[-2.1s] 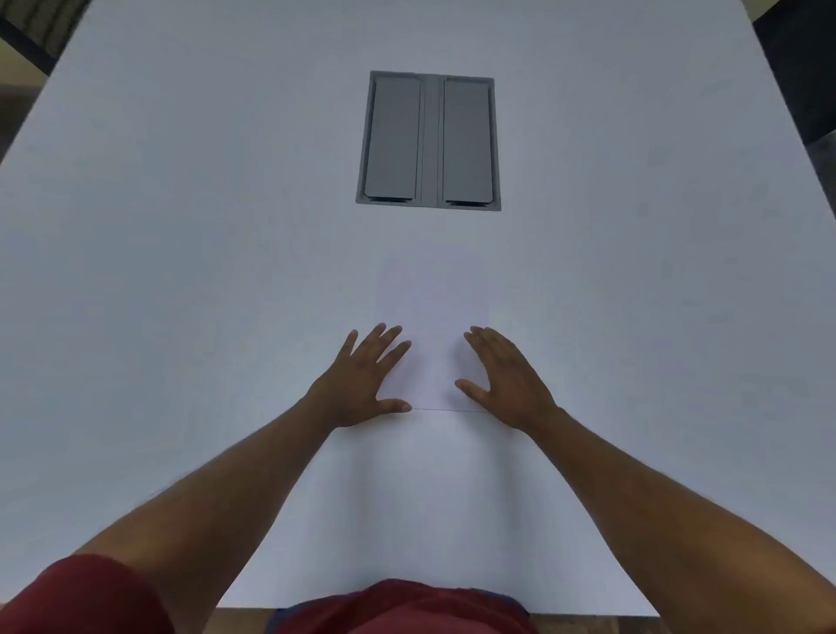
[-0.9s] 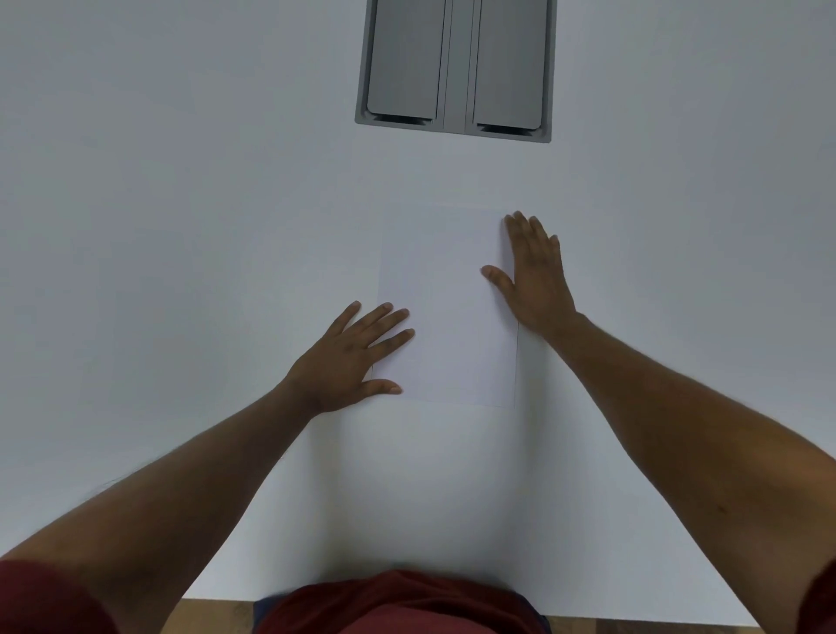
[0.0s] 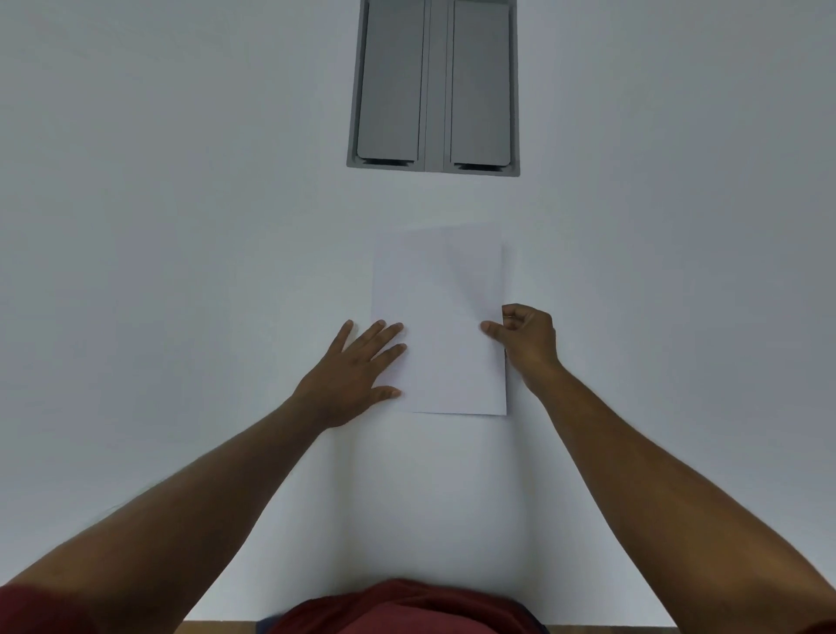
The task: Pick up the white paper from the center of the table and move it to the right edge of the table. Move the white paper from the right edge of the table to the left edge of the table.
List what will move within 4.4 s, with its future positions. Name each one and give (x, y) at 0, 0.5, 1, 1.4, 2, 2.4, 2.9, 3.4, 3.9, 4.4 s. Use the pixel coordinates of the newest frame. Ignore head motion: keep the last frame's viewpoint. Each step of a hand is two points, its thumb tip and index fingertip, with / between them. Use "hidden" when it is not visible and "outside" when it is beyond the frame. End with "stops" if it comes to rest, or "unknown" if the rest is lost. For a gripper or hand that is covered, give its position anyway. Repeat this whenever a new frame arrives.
white paper sheet: (439, 320) (454, 334) (479, 387) (587, 474) outside outside outside outside outside outside
left hand: (399, 386)/(398, 340) (379, 256)/(375, 257) (424, 284)/(405, 319) (570, 347)/(528, 354) outside outside outside outside outside outside
right hand: (477, 329)/(493, 320) (520, 354)/(523, 335) (537, 484)/(539, 447) (630, 598)/(633, 561) outside outside outside outside outside outside

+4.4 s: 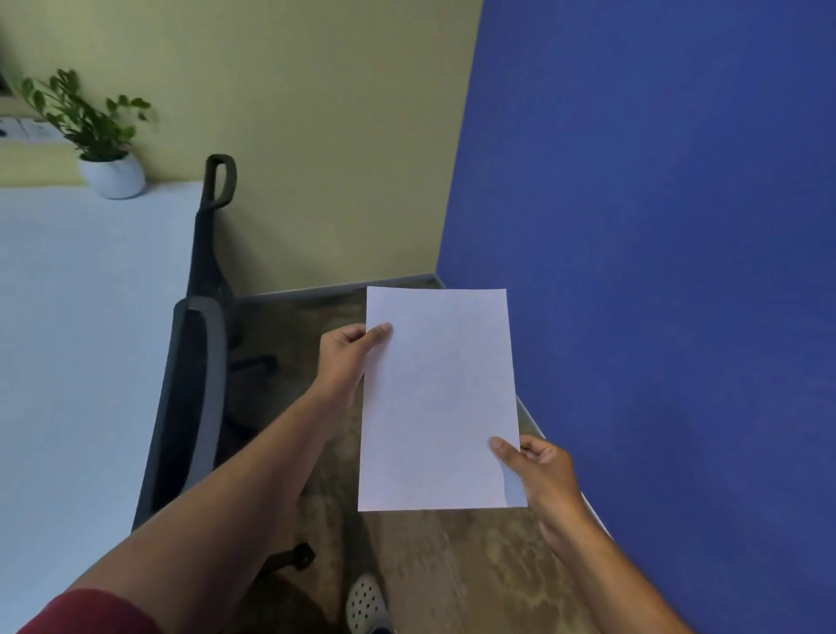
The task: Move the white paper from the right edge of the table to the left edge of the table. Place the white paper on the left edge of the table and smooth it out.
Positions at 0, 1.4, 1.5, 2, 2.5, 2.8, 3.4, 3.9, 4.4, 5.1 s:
white paper sheet: (440, 397) (259, 162) (230, 155) (143, 124) (97, 171) (103, 197) (107, 246) stops
left hand: (389, 329)/(390, 344) (207, 144)/(212, 155) (177, 140)/(181, 151) (83, 108)/(87, 134) (52, 170)/(59, 191) (105, 223)/(98, 228) (109, 270)/(97, 275) (119, 277)/(109, 280) (152, 265)/(124, 279) (151, 269)/(116, 281)
right hand: (491, 441)/(494, 458) (296, 175)/(296, 177) (267, 163)/(268, 166) (187, 131)/(188, 131) (135, 167)/(137, 172) (133, 195)/(135, 198) (148, 244)/(143, 244) (157, 245)/(149, 241) (167, 242)/(144, 244) (162, 243)/(130, 245)

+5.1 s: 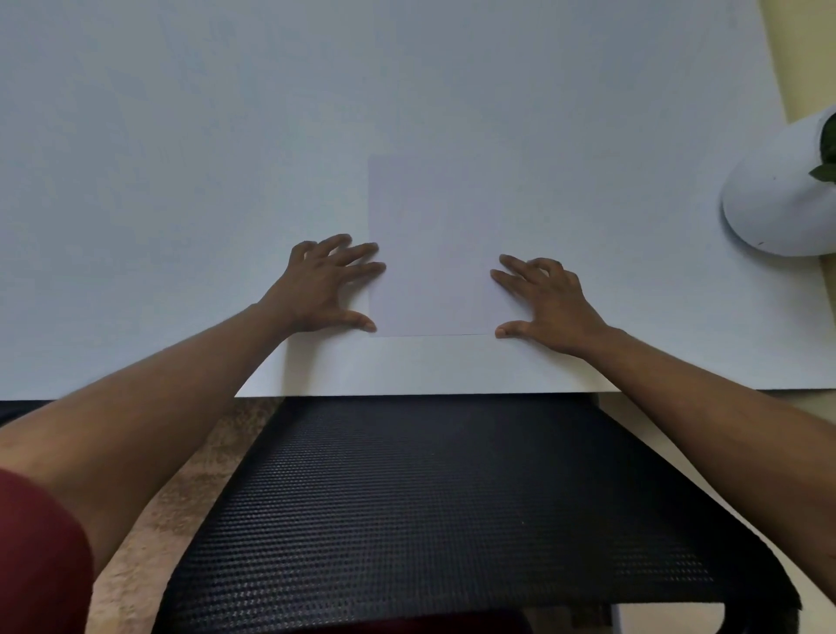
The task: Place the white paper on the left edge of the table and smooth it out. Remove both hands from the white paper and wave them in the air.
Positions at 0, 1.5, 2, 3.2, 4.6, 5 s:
left hand: (378, 326)/(380, 265) (379, 310)/(379, 255) (387, 271)/(343, 169) unknown
right hand: (495, 329)/(497, 269) (549, 288)/(558, 241) (554, 256)/(561, 206) unknown

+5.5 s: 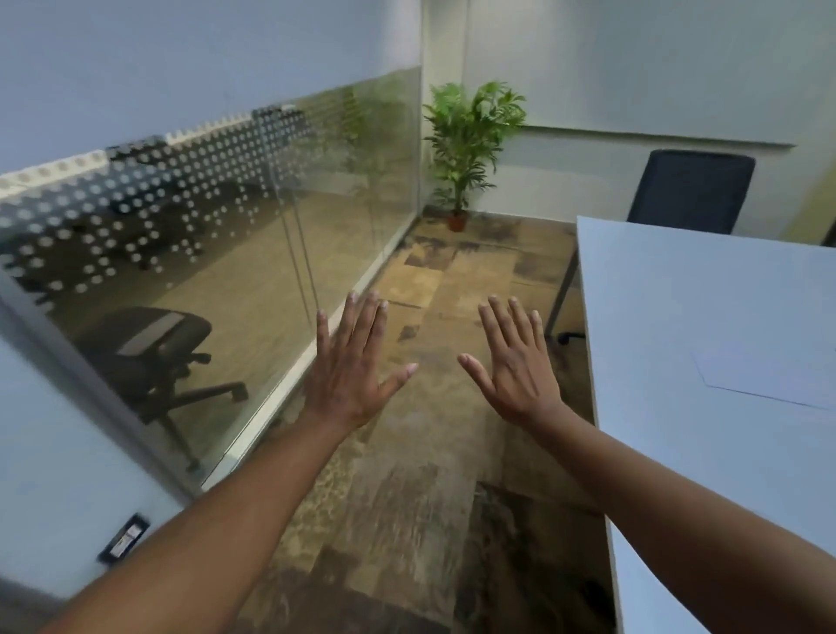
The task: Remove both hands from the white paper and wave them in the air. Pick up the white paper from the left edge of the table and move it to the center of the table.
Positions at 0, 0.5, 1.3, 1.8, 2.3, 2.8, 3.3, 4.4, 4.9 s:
white paper sheet: (765, 373) (765, 373) (765, 373) (765, 373) (765, 373) (765, 373) (765, 373) (755, 366) (783, 343)
left hand: (410, 366)/(380, 304) (497, 296)/(489, 252) (624, 276)/(642, 242) (703, 296)/(735, 272) (729, 322)/(768, 311) (715, 345)/(749, 353) (706, 348)/(738, 363) (704, 349)/(737, 364) (779, 317)/(784, 317)
right hand: (463, 352)/(484, 305) (530, 290)/(557, 269) (661, 285)/(706, 283) (731, 307)/(780, 311) (739, 336)/(786, 349) (733, 355)/(770, 376) (781, 380)/(812, 398) (768, 378)/(780, 391) (791, 364)/(800, 370)

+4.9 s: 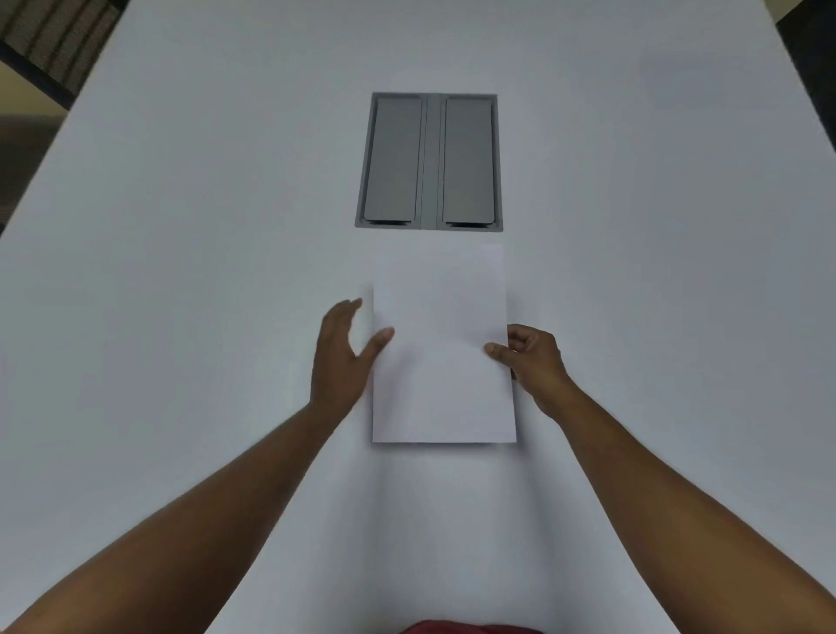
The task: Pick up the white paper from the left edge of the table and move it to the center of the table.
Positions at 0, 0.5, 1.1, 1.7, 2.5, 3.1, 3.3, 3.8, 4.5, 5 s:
white paper sheet: (441, 341) (478, 378) (531, 432) outside outside outside outside outside outside outside
left hand: (387, 330)/(359, 304) (425, 311)/(426, 314) (476, 334)/(479, 339) outside outside outside outside outside outside outside
right hand: (486, 349)/(486, 335) (549, 398)/(544, 380) (600, 548)/(593, 529) outside outside outside outside outside outside outside

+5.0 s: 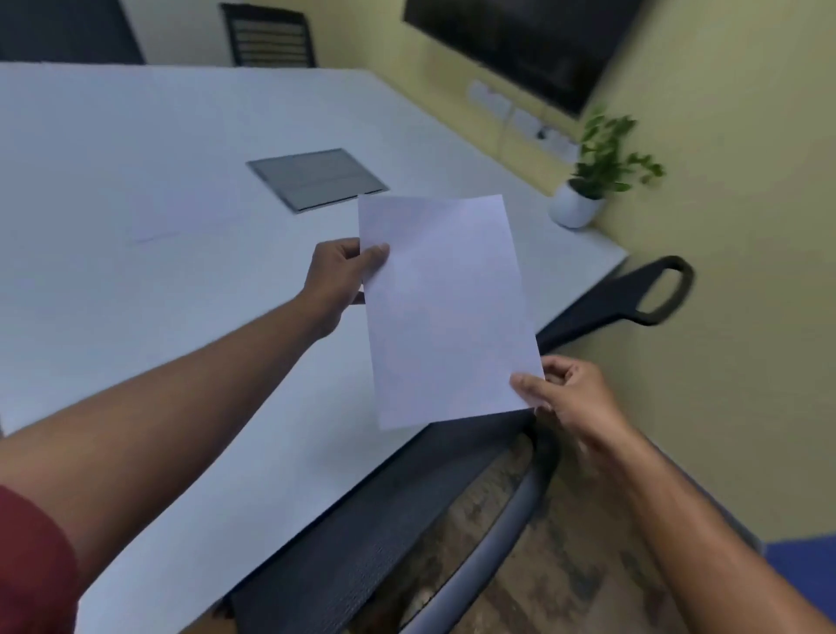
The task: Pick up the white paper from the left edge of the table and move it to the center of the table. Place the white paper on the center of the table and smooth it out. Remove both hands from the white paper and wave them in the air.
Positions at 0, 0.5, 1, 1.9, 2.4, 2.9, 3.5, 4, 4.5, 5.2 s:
white paper sheet: (447, 309) (314, 345) (286, 381) (278, 395) stops
left hand: (384, 248)/(388, 257) (273, 372)/(264, 361) (251, 413)/(233, 404) (270, 452)/(242, 427) (276, 461)/(246, 420) (268, 449)/(238, 412) (270, 449)/(239, 412) (273, 448)/(241, 411) (278, 409)/(242, 372) (265, 378)/(184, 327)
right hand: (512, 378)/(516, 376) (383, 371)/(385, 369) (354, 413)/(375, 391) (354, 409)/(356, 390) (347, 417)/(327, 389) (342, 407)/(320, 380) (343, 410)/(320, 379) (344, 411)/(318, 380) (330, 369)/(316, 338) (310, 323)/(291, 261)

